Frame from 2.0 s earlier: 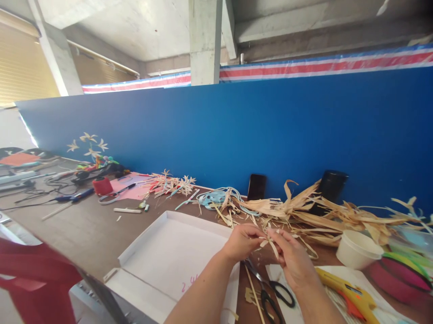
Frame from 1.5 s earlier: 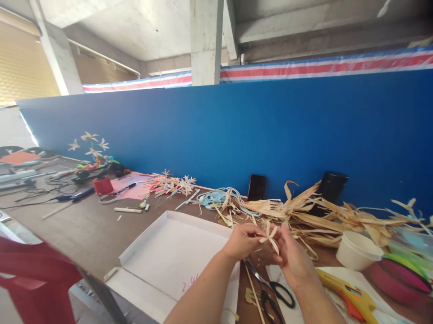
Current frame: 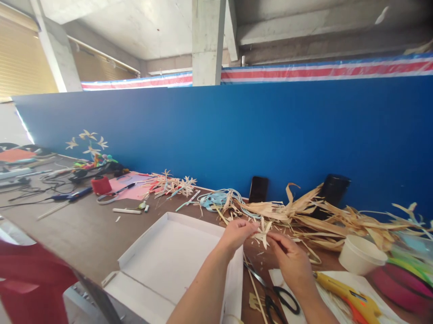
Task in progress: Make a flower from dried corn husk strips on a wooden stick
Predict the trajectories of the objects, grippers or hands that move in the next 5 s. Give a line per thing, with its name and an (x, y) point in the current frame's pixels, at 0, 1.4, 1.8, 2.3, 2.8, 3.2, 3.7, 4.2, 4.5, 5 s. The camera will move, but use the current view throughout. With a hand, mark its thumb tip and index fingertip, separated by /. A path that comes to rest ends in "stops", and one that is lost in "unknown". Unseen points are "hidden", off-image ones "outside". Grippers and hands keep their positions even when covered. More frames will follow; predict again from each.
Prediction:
small pale corn husk flower: (263, 233) (264, 235) (264, 234) (265, 236) (266, 237) (265, 236) (262, 239) (262, 238) (276, 232) (277, 233)
left hand: (258, 223)/(256, 234) (263, 230)/(256, 236) (262, 232)/(256, 238) (263, 234)/(257, 238) (263, 235)/(257, 237) (258, 224)/(258, 225) (259, 226)/(255, 231) (257, 222)/(254, 228) (252, 215)/(255, 223) (277, 240)/(276, 247)
right hand: (270, 239)/(266, 234) (267, 241)/(262, 235) (266, 241)/(262, 235) (264, 240)/(262, 235) (268, 242)/(263, 237) (268, 241)/(263, 236) (265, 244)/(259, 239) (265, 242)/(260, 237) (278, 236)/(276, 231) (278, 237)/(274, 235)

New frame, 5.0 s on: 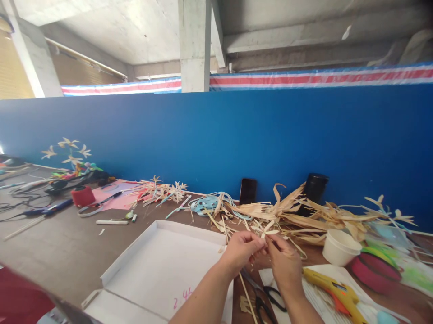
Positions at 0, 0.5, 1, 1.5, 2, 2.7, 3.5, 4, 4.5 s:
small pale corn husk flower: (265, 233) (264, 234) (261, 235) (261, 235) (262, 234) (265, 233) (263, 231) (254, 228) (247, 225)
left hand: (265, 240)/(265, 247) (265, 242)/(264, 249) (253, 227)/(251, 236) (252, 229)/(251, 237) (252, 226)/(251, 233) (265, 241)/(259, 247) (259, 240)/(257, 235) (254, 237)/(254, 238) (242, 229)/(242, 229)

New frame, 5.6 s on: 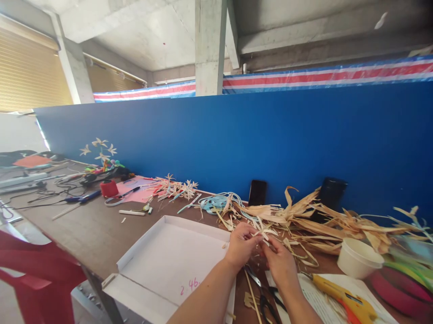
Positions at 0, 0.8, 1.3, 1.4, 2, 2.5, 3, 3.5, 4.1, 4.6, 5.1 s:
small pale corn husk flower: (262, 233) (268, 244) (267, 241) (260, 232) (252, 225) (257, 229) (256, 230) (256, 231) (258, 231) (260, 233) (262, 234)
left hand: (262, 237)/(261, 236) (267, 240)/(269, 240) (265, 238)/(267, 238) (260, 233)/(260, 236) (247, 228)/(248, 230) (251, 233)/(254, 234) (251, 234)/(254, 234) (251, 234)/(253, 237) (250, 235)/(253, 236) (254, 236)/(256, 235) (255, 238)/(257, 238)
right hand: (263, 240)/(260, 233) (269, 244)/(265, 234) (267, 242)/(264, 233) (266, 241)/(263, 230) (272, 237)/(271, 230) (267, 238)/(265, 229) (266, 240)/(263, 230) (265, 241)/(262, 231) (274, 237)/(276, 225) (261, 238)/(262, 231) (261, 239)/(260, 234)

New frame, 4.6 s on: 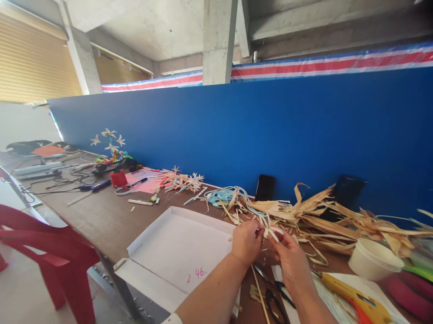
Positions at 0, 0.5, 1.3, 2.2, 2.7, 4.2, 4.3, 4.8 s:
left hand: (262, 231)/(264, 230) (262, 233)/(264, 233) (266, 236)/(267, 236) (267, 236)/(272, 233) (267, 235)/(272, 233) (272, 232)/(273, 231) (272, 231)/(272, 231) (270, 229)/(267, 230)
right hand: (269, 234)/(269, 226) (268, 234)/(267, 229) (271, 234)/(271, 231) (275, 234)/(274, 229) (275, 233)/(274, 229) (274, 233)/(279, 223) (274, 233)/(277, 222) (345, 268)/(346, 267)

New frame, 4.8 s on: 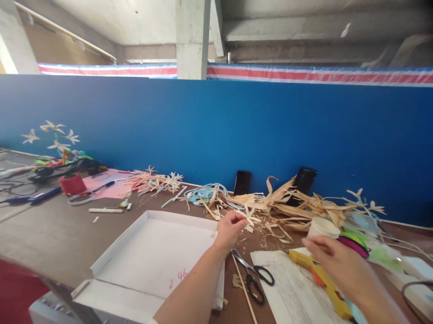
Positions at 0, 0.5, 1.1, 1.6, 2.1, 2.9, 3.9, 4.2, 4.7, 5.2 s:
small pale corn husk flower: (250, 219) (250, 219) (236, 205) (238, 202) (239, 207) stops
yellow hot glue gun: (318, 272) (310, 260) (274, 194) (279, 205) (274, 209) (271, 212) stops
left hand: (247, 220)/(245, 221) (251, 221)/(247, 223) (237, 207)/(236, 208) (240, 204)/(239, 205) (238, 208)/(239, 209) stops
right hand: (304, 242)/(305, 241) (313, 272)/(321, 281) (270, 207)/(270, 200) (272, 212)/(270, 210) (268, 220)/(268, 216) (265, 220)/(266, 218) stops

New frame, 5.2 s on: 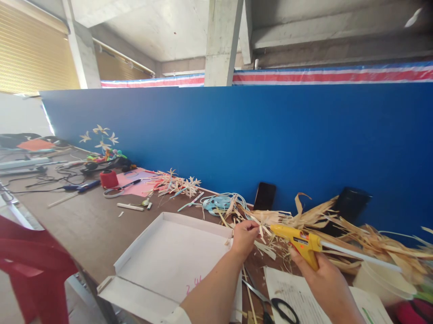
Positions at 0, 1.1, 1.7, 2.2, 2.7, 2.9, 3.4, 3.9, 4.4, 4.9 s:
small pale corn husk flower: (261, 227) (261, 227) (260, 226) (262, 224) (264, 225) (265, 227) (270, 231) (273, 238) stops
yellow hot glue gun: (303, 241) (305, 241) (311, 239) (350, 281) (355, 308) (357, 318) stops
left hand: (260, 228)/(262, 230) (259, 228)/(262, 230) (262, 227)/(263, 228) (265, 228)/(265, 229) (267, 229)/(266, 231) (267, 230)/(267, 232) (270, 235)/(269, 236) (272, 240)/(271, 242) (269, 240)/(271, 242) (267, 241)/(271, 243)
right hand: (293, 249)/(298, 246) (293, 248)/(297, 245) (297, 247)/(302, 246) (343, 291)/(344, 291) unknown

